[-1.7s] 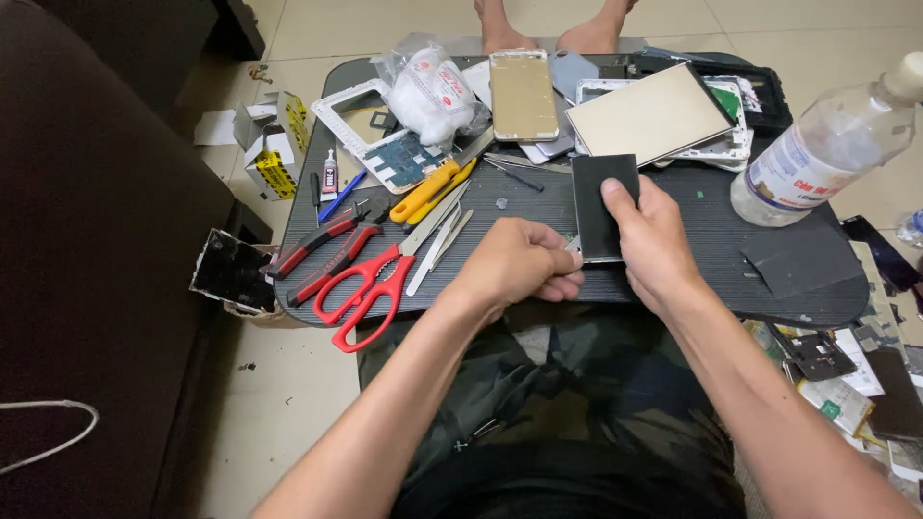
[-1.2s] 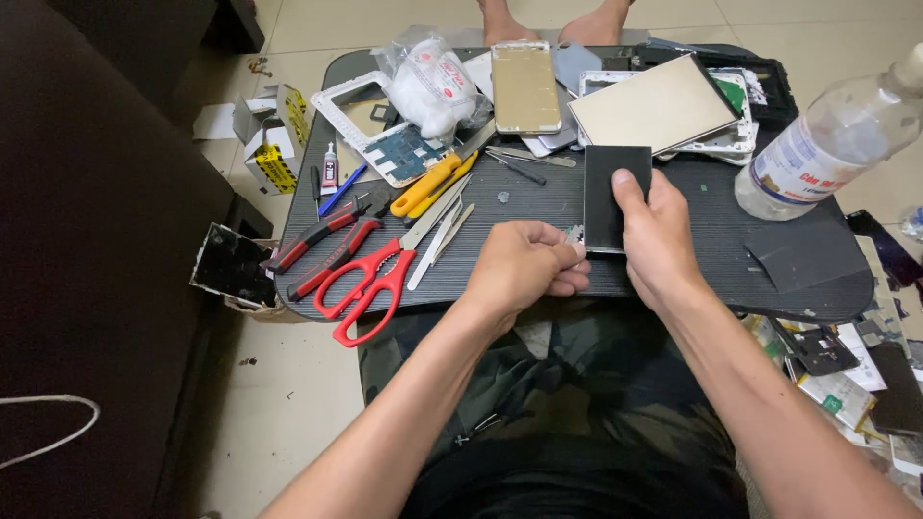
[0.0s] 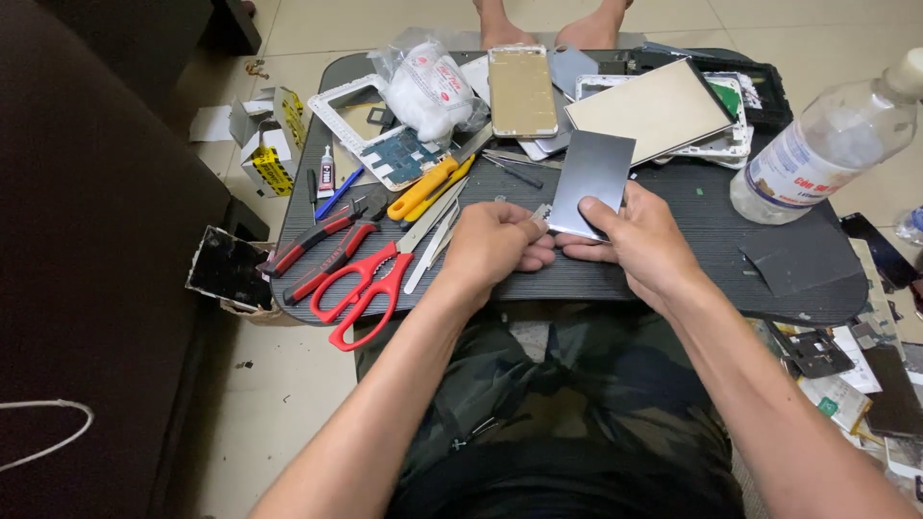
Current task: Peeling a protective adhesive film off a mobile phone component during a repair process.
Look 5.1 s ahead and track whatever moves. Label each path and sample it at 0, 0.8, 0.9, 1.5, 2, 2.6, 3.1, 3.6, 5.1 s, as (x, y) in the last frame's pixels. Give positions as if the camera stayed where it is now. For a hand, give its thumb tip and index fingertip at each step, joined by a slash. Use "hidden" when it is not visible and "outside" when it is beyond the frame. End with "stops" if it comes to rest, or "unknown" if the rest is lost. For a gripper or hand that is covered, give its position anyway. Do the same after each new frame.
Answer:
black phone display panel: (591, 186) (601, 176) (601, 177) (603, 173) (606, 171) (599, 196) stops
small metal razor blade: (541, 215) (549, 207) (550, 206) (554, 205) (557, 205) (529, 200) (531, 201) (531, 203) (543, 215)
left hand: (537, 224)/(536, 224) (546, 214)/(544, 220) (547, 216)/(545, 219) (558, 214)/(554, 218) (564, 216)/(560, 223) (527, 210)/(522, 210) (529, 214)/(525, 214) (534, 214)/(531, 218) (540, 227)/(533, 230)
right hand: (585, 200)/(588, 196) (597, 188)/(591, 185) (599, 189)/(590, 184) (598, 183)/(591, 178) (603, 181)/(596, 179) (591, 202)/(582, 206) (596, 199)/(588, 207) (595, 197)/(586, 206) (603, 192)/(590, 194)

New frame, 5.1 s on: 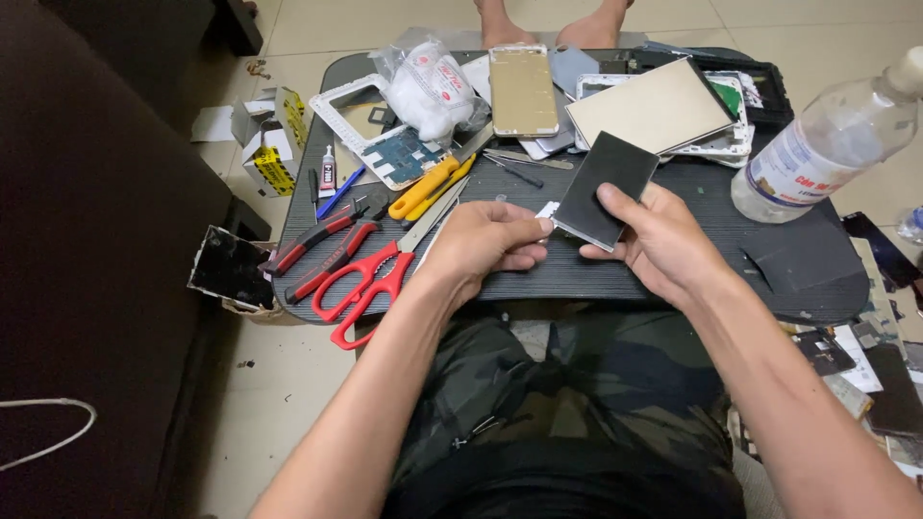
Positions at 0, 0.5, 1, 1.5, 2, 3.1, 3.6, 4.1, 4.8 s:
black phone display panel: (604, 192) (605, 188) (580, 211) (586, 207) (588, 207) (604, 192) (603, 190) (617, 194) (612, 204)
small metal razor blade: (547, 213) (545, 211) (534, 204) (539, 187) (540, 171) (559, 224) (555, 221) (560, 226) (559, 227)
left hand: (543, 226)/(536, 229) (536, 213)/(535, 214) (531, 205)/(533, 206) (540, 191)/(542, 195) (542, 173)/(545, 176) (560, 230)/(562, 229) (555, 223)/(554, 224) (561, 241)/(556, 238) (557, 242)/(556, 240)
right hand: (607, 191)/(593, 193) (609, 179)/(597, 179) (585, 197)/(582, 231) (591, 192)/(585, 222) (595, 194)/(586, 220) (613, 178)/(597, 199) (610, 174)/(596, 196) (628, 179)/(619, 162) (630, 167)/(616, 160)

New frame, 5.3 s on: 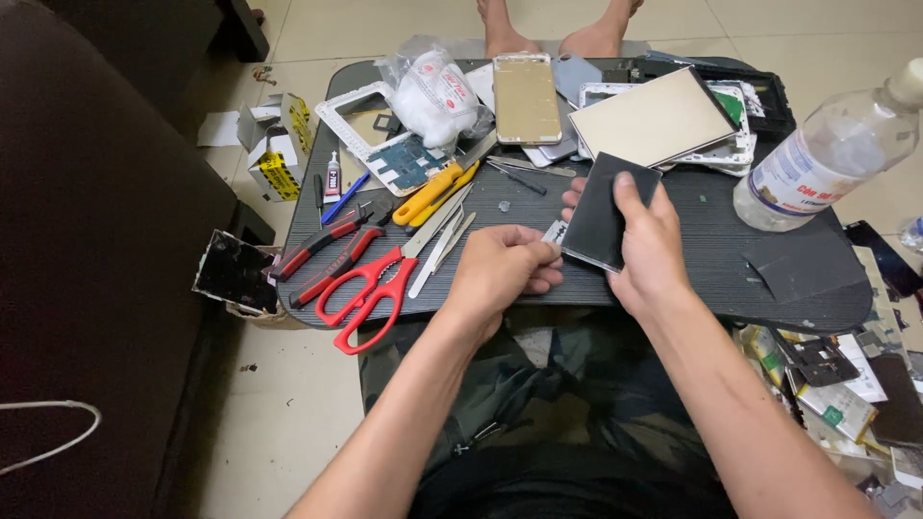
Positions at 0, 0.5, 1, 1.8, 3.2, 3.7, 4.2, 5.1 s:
black phone display panel: (611, 212) (619, 209) (623, 206) (578, 235) stops
small metal razor blade: (554, 235) (556, 225) (557, 221) (518, 202) (516, 205) (519, 204) (521, 205) (516, 211)
left hand: (553, 247)/(552, 249) (556, 239)/(552, 237) (561, 236)/(556, 234) (511, 216)/(509, 208) (512, 218)/(512, 216) (514, 216)/(515, 214) (514, 218)/(513, 214) (513, 226)/(516, 230)
right hand: (627, 175)/(617, 170) (644, 175)/(634, 166) (649, 172)/(639, 165) (571, 276)/(603, 250) (548, 276)/(550, 208) (547, 278)/(556, 227) (549, 276)/(561, 233) (548, 277)/(564, 239)

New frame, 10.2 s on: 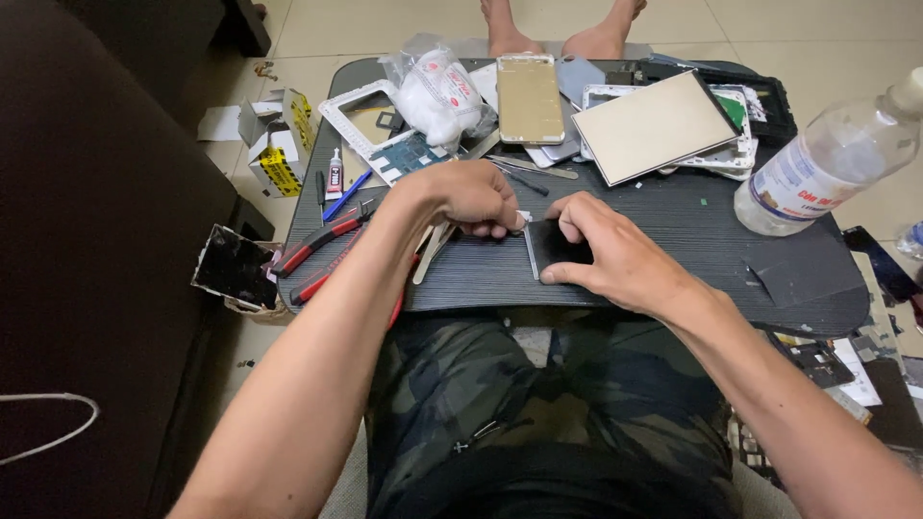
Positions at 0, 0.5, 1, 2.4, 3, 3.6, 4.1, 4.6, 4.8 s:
left hand: (511, 226)/(508, 233) (513, 227)/(508, 237) (513, 225)/(511, 240) (519, 226)/(528, 235) (522, 233)/(525, 244) (520, 224)/(520, 227) (521, 223)/(522, 221) (529, 226)/(528, 226) (536, 225)/(528, 227)
right hand: (545, 278)/(575, 244) (547, 280)/(574, 246) (547, 276)/(563, 245) (537, 270)/(548, 204) (537, 267)/(549, 203) (536, 262)/(551, 199) (544, 262)/(556, 199) stops

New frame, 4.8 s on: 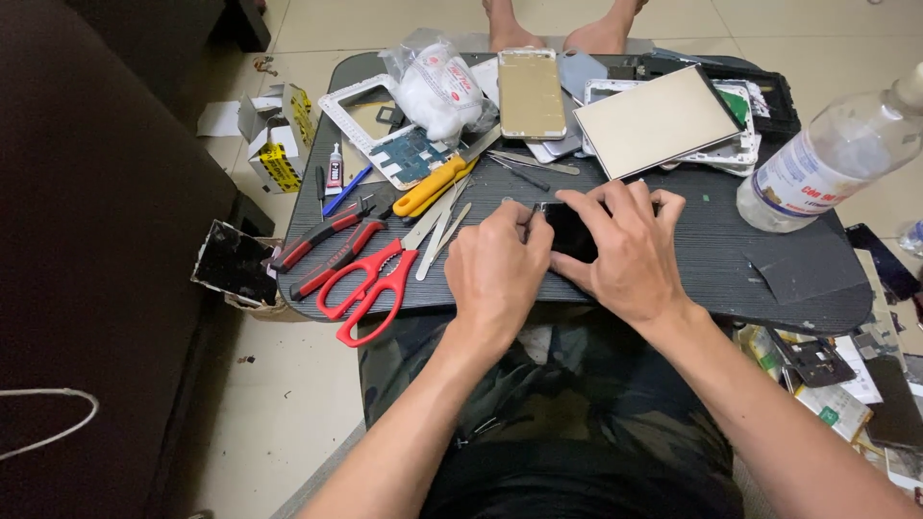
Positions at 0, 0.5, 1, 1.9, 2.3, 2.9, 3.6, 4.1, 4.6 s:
black phone display panel: (596, 231) (599, 232) (598, 231) (603, 229) (600, 245) (599, 264) stops
small metal razor blade: (537, 209) (539, 207) (538, 209) (544, 208) (534, 200) (552, 213) (555, 214) (563, 205) (555, 206)
left hand: (536, 220)/(528, 222) (540, 222)/(529, 222) (540, 226)/(529, 229) (544, 223)/(534, 224) (527, 209)/(529, 206) (547, 223)/(544, 219) (549, 225)/(545, 220) (555, 215)/(550, 212) (549, 217)/(545, 216)
right hand: (543, 251)/(560, 194) (554, 252)/(563, 192) (553, 251)/(567, 191) (553, 245)/(572, 187) (581, 219)/(599, 203) (578, 235)/(583, 243) (575, 238)/(587, 247) stops

